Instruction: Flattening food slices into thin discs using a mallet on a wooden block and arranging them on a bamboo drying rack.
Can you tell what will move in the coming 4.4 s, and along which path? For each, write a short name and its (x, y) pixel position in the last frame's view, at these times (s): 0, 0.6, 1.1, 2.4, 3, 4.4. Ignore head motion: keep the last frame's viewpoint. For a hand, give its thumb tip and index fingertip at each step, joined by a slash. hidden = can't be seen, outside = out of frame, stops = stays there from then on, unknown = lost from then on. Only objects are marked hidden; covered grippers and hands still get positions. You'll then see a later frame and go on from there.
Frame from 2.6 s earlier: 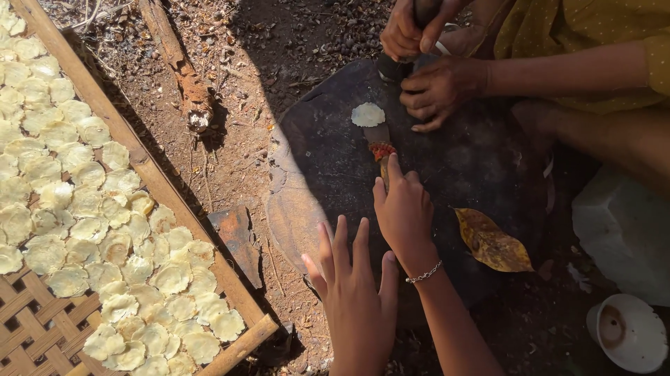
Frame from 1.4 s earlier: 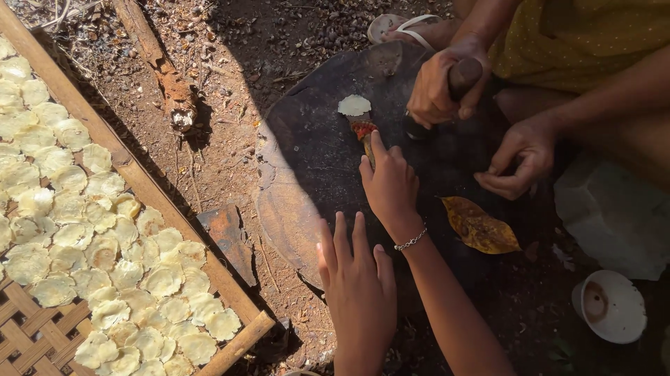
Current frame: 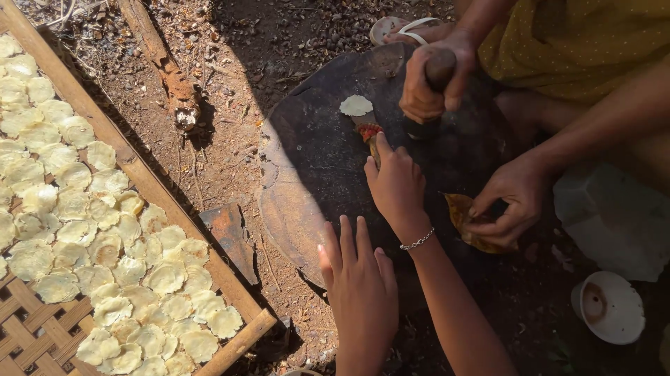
wooden-handled scraper with red binding: (370, 133) (370, 123) (380, 181) (426, 211) (431, 214) (431, 214)
thin pale food disc: (356, 106) (362, 100) (366, 154) (368, 236) (362, 264) (316, 296)
left hand: (379, 251)/(356, 221) (367, 222)/(345, 195) (346, 201)/(331, 172) (371, 287)/(366, 263) (362, 283)/(357, 259) (301, 305)/(298, 293)
right hand: (368, 159)/(381, 133) (368, 153)/(382, 125) (383, 218)/(396, 186) (417, 263)/(433, 239) (361, 281)/(364, 246) (334, 292)/(331, 280)

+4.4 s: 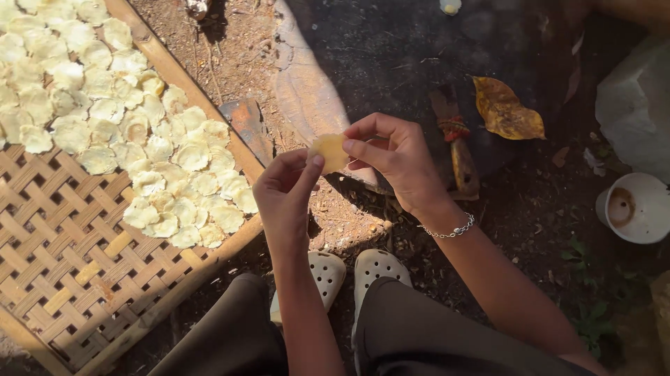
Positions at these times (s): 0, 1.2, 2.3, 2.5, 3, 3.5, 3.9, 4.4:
thin pale food disc: (331, 153) (111, 222) (90, 204) hidden hidden hidden hidden hidden
left hand: (317, 160)/(315, 153) (89, 229)/(87, 227) (92, 209)/(15, 218) (116, 201)/(23, 193) (314, 221)/(239, 153) (419, 156)/(398, 79) (432, 156)/(412, 92) (439, 161)/(423, 94)
right hand: (347, 144)/(344, 138) (110, 210)/(113, 205) (83, 194)/(51, 145) (102, 195)/(69, 124) (302, 237)/(313, 126) (442, 171)/(490, 79) (429, 186)/(458, 123) (465, 184)/(482, 105)

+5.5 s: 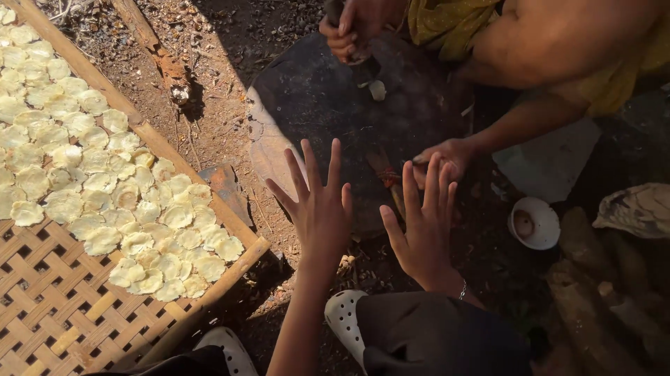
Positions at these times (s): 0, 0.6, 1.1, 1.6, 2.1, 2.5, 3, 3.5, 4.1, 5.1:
left hand: (346, 185)/(335, 143) (377, 196)/(363, 163) (354, 201)/(341, 169) (364, 186)/(342, 159) (357, 188)/(332, 165) (376, 181)/(371, 167) (395, 177)/(401, 164) (401, 180)/(385, 151) (387, 175)/(383, 184) (353, 175)/(358, 171)
right hand: (381, 210)/(404, 164) (385, 197)/(403, 162) (384, 200)/(397, 163) (383, 190)/(396, 156) (402, 201)/(411, 155) (398, 190)/(403, 157) (374, 196)/(385, 170) (368, 175)/(384, 163) (379, 169)/(387, 162) (402, 168)/(405, 162)

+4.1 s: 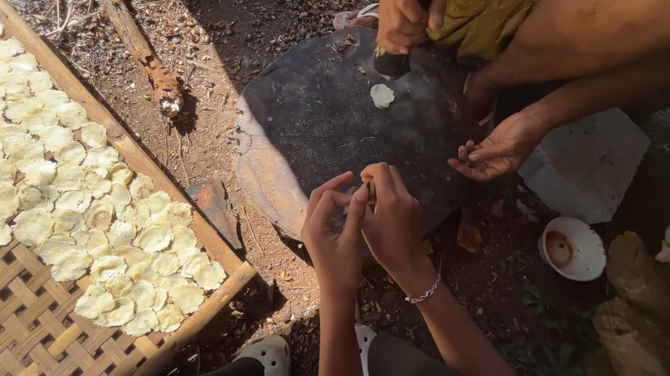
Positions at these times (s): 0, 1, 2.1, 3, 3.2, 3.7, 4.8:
wooden-handled scraper with red binding: (371, 192) (374, 183) (393, 194) (390, 191) (392, 191) (371, 186) (399, 148)
left hand: (361, 193)/(359, 203) (319, 193)/(328, 189) (319, 192)/(327, 181) (322, 191)/(331, 182) (325, 189)/(335, 179) (335, 188)/(344, 181) (323, 188)/(334, 181)
right hand: (356, 186)/(366, 178) (383, 184)/(385, 178) (402, 191)/(403, 190) (398, 191)/(399, 187) (406, 194)/(407, 182) (386, 223)/(397, 187) (395, 210)/(404, 206)

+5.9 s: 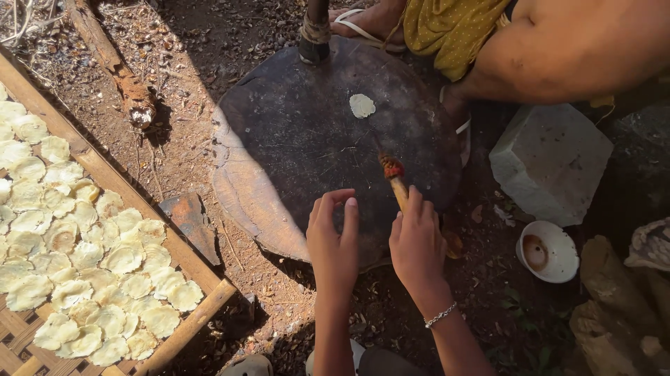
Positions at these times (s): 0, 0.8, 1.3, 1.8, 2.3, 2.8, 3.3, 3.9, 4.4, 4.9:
wooden-handled scraper with red binding: (392, 168) (375, 147) (372, 141) (376, 135) (372, 133) (371, 126) (358, 145) (371, 235) (395, 197) (387, 189)
thin pale food disc: (362, 106) (362, 106) (362, 106) (368, 98) (365, 103) (361, 101) (340, 118) (335, 216) (344, 217) (346, 220)
left hand: (350, 199)/(350, 194) (372, 163)/(367, 160) (370, 156)/(368, 155) (364, 158)/(362, 157) (367, 161)/(365, 159) (367, 161)/(366, 160) (365, 162)/(362, 162) (311, 199)/(309, 194) (344, 219)/(328, 214) (350, 223)/(342, 221)
right hand: (399, 214)/(413, 193) (377, 172)/(390, 146) (372, 166)/(388, 139) (375, 158)/(388, 134) (372, 152)/(385, 129) (371, 147)/(384, 124) (369, 163)/(377, 139) (390, 267)/(385, 236) (393, 231)/(407, 203) (356, 229)/(370, 190)

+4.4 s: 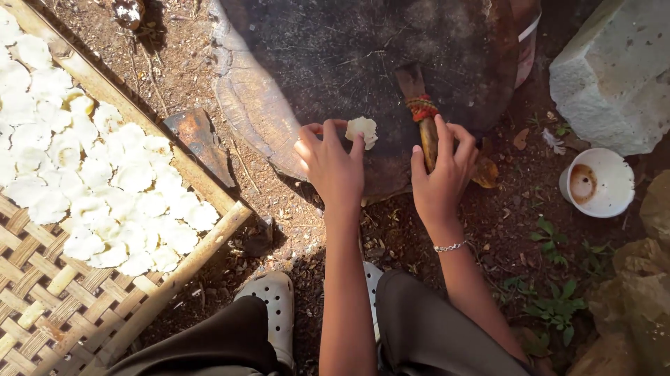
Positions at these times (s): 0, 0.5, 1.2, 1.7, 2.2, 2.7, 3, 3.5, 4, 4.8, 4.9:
wooden-handled scraper with red binding: (422, 109) (415, 96) stops
thin pale food disc: (361, 132) (363, 135) (354, 148) (242, 159) (129, 218) (147, 267) (147, 268) (153, 257) stops
left hand: (360, 135)/(342, 130) (366, 140)/(357, 138) (334, 148)/(319, 126) (197, 189)/(168, 165) (22, 291)/outside (77, 313)/(88, 298) (79, 313)/(78, 311) (58, 318)/(48, 316) (162, 208)/(93, 202) (369, 152)/(364, 152) (371, 147)/(365, 146)
right hand: (415, 150)/(435, 117) (373, 147)/(392, 101) (364, 145)/(365, 127) (201, 154)/(199, 144) (51, 251)/(51, 243) (100, 295)/(100, 287) (106, 296)/(105, 287) (102, 283)/(103, 278) (180, 201)/(176, 146) (378, 159)/(382, 145) (379, 151)/(384, 146)

